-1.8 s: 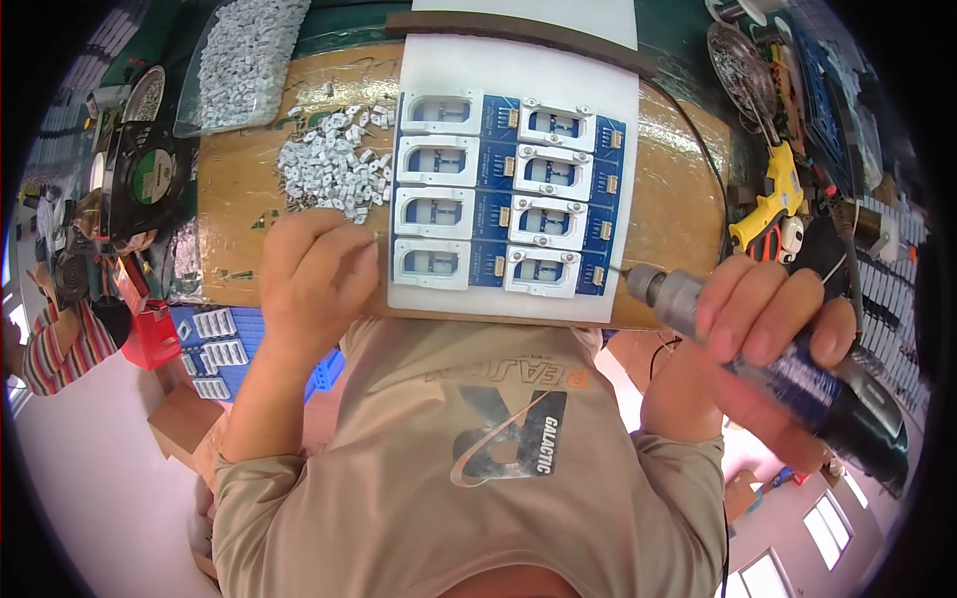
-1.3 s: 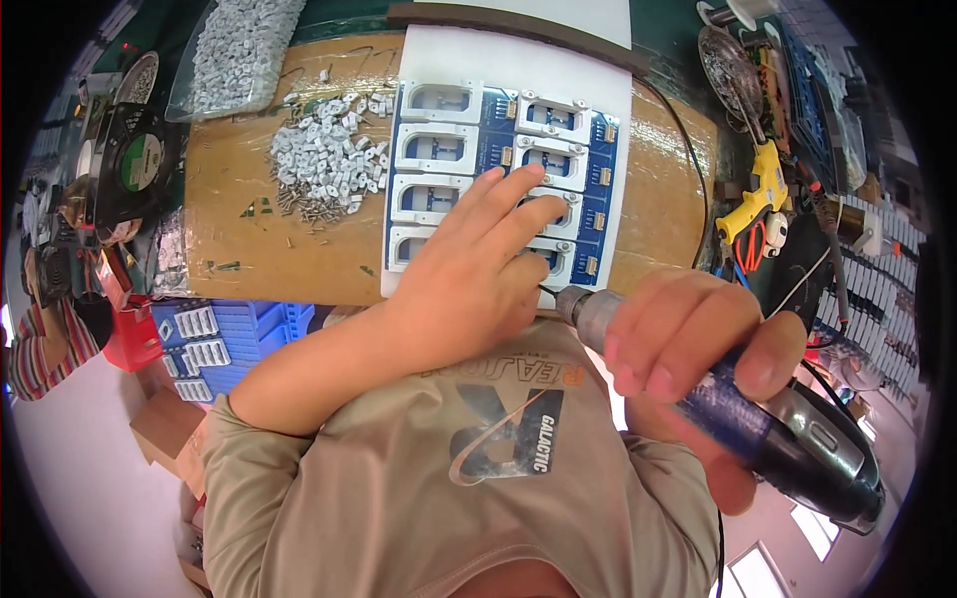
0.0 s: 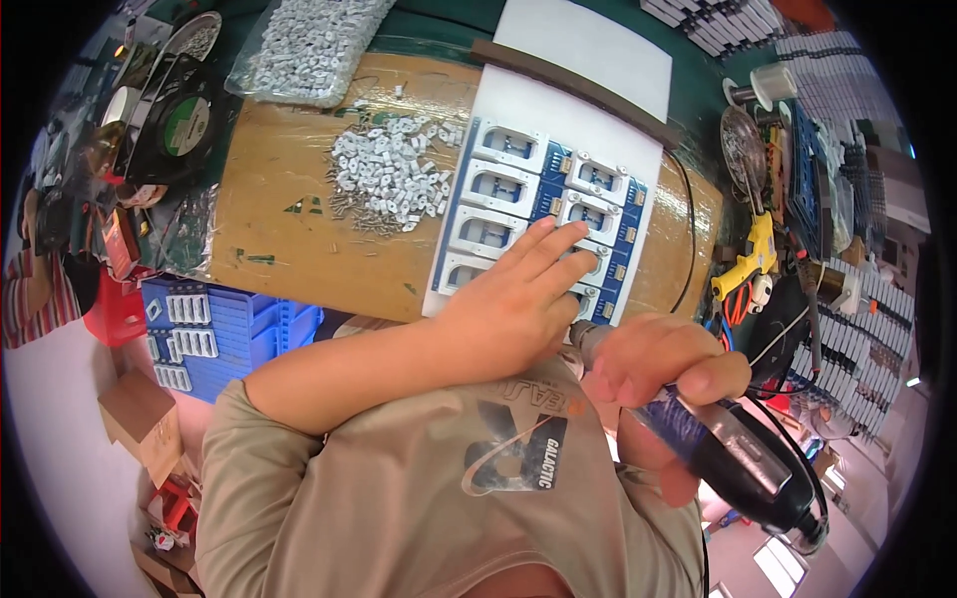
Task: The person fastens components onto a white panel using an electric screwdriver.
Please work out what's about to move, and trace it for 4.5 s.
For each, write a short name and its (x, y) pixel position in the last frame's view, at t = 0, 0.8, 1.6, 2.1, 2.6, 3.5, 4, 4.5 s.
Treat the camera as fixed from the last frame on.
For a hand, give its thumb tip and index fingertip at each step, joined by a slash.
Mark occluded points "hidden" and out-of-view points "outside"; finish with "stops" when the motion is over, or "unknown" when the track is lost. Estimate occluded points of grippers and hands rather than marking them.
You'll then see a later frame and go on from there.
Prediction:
blue and black electric screwdriver: (710, 434) (761, 294) (757, 302) (754, 298) (756, 298) (757, 294) (763, 296) (778, 293)
left hand: (559, 329)/(559, 311) (411, 240)/(414, 229) (405, 264)/(418, 242) (390, 256)/(396, 238) (369, 267)/(373, 252) (415, 257)/(420, 246) stops
right hand: (659, 512)/(693, 385) (768, 361)/(775, 239) (749, 375)/(774, 243) (752, 374)/(771, 243) (765, 369)/(776, 243) (767, 368)/(777, 243) (768, 367)/(777, 241) (796, 385)/(807, 232)

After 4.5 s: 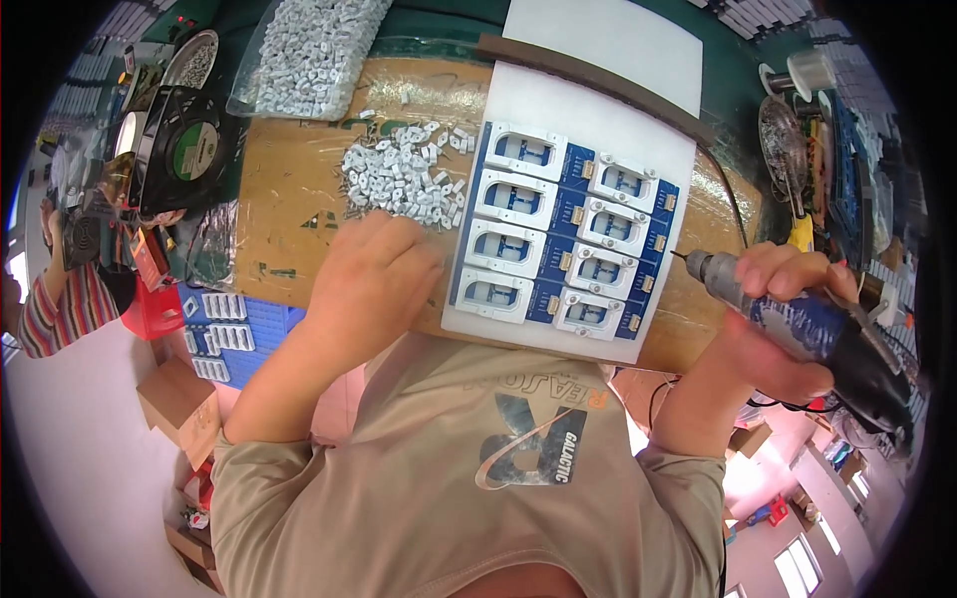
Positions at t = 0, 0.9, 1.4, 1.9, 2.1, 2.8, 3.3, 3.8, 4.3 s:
blue and black electric screwdriver: (804, 324) (774, 72) (775, 60) (776, 61) (762, 67) (736, 50) (782, 102) (808, 156) (766, 138)
left hand: (429, 268)/(432, 261) (552, 148)/(546, 136) (549, 149)/(543, 133) (545, 148)/(545, 137) (546, 145)/(545, 135) (541, 143)/(536, 131) (437, 203)/(438, 188) (455, 308)/(468, 290) (468, 340)/(479, 324)
right hand: (811, 429)/(843, 257) (826, 130)/outside (778, 94)/outside (753, 114)/outside (704, 127)/outside (723, 114)/outside (862, 195)/outside (886, 282)/(821, 55) (792, 171)/(758, 48)

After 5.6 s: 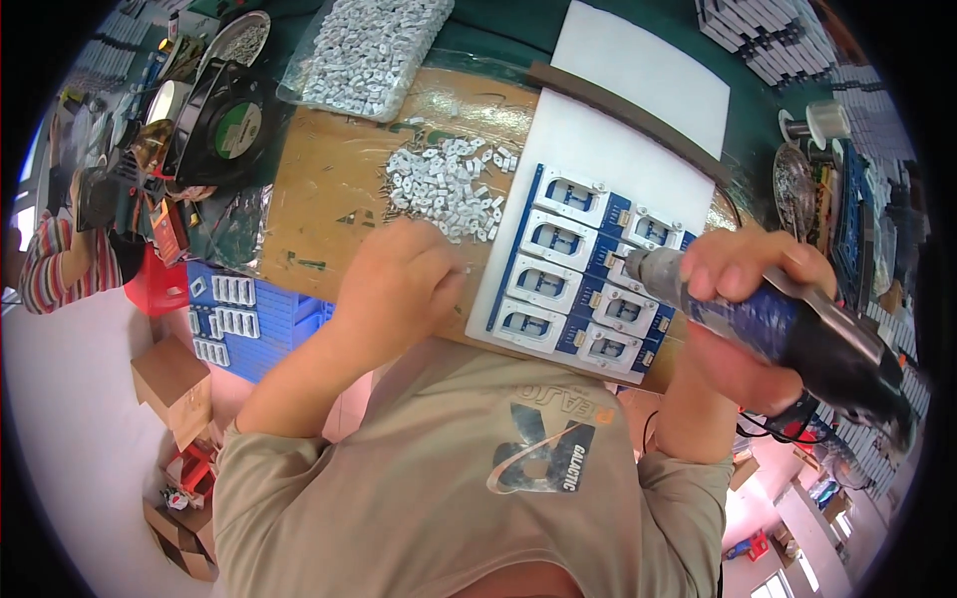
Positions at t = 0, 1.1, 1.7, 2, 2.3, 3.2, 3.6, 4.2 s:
blue and black electric screwdriver: (770, 321) (751, 313) (749, 312) (760, 308) (794, 217) (732, 112) (719, 87) (802, 212)
left hand: (453, 273)/(455, 264) (438, 286)/(452, 269) (449, 283)/(456, 271) (457, 272)/(464, 260) (534, 186)/(537, 172) (551, 180)/(545, 167) (553, 183)/(543, 172) (543, 180)/(543, 165)
right hand: (767, 440)/(803, 243) (760, 413)/(761, 229) (737, 423)/(753, 227) (731, 417)/(746, 230) (833, 371)/(795, 122) (711, 168)/(628, 26) (635, 145)/(604, 32) (846, 357)/(774, 71)

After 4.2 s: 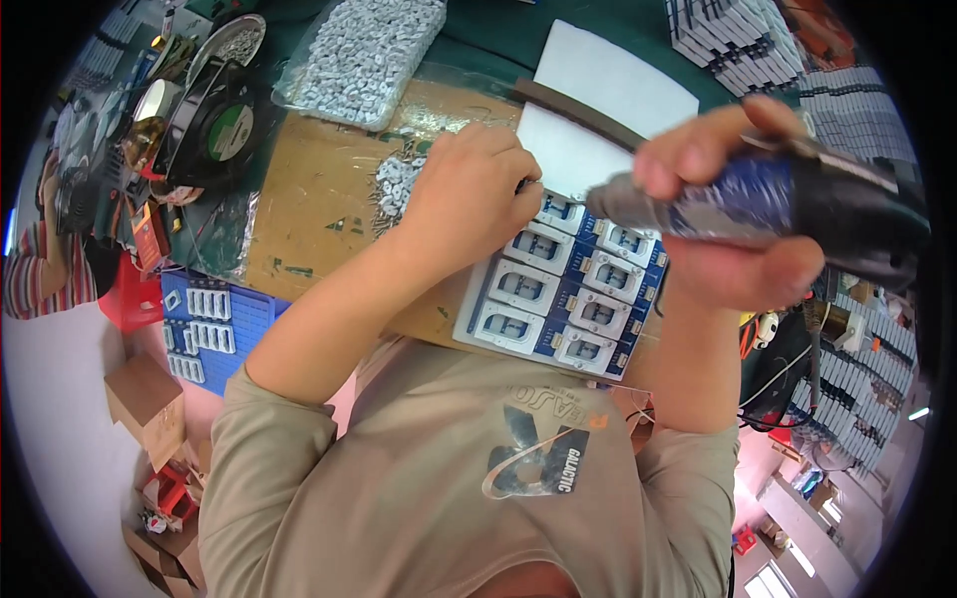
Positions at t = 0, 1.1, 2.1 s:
blue and black electric screwdriver: (770, 203) (726, 310) (724, 304)
left hand: (528, 189)/(528, 175) (425, 274)/(438, 255) (435, 292)/(434, 280)
right hand: (819, 321)/(746, 89) (719, 416)/(720, 236) (733, 395)/(729, 231)

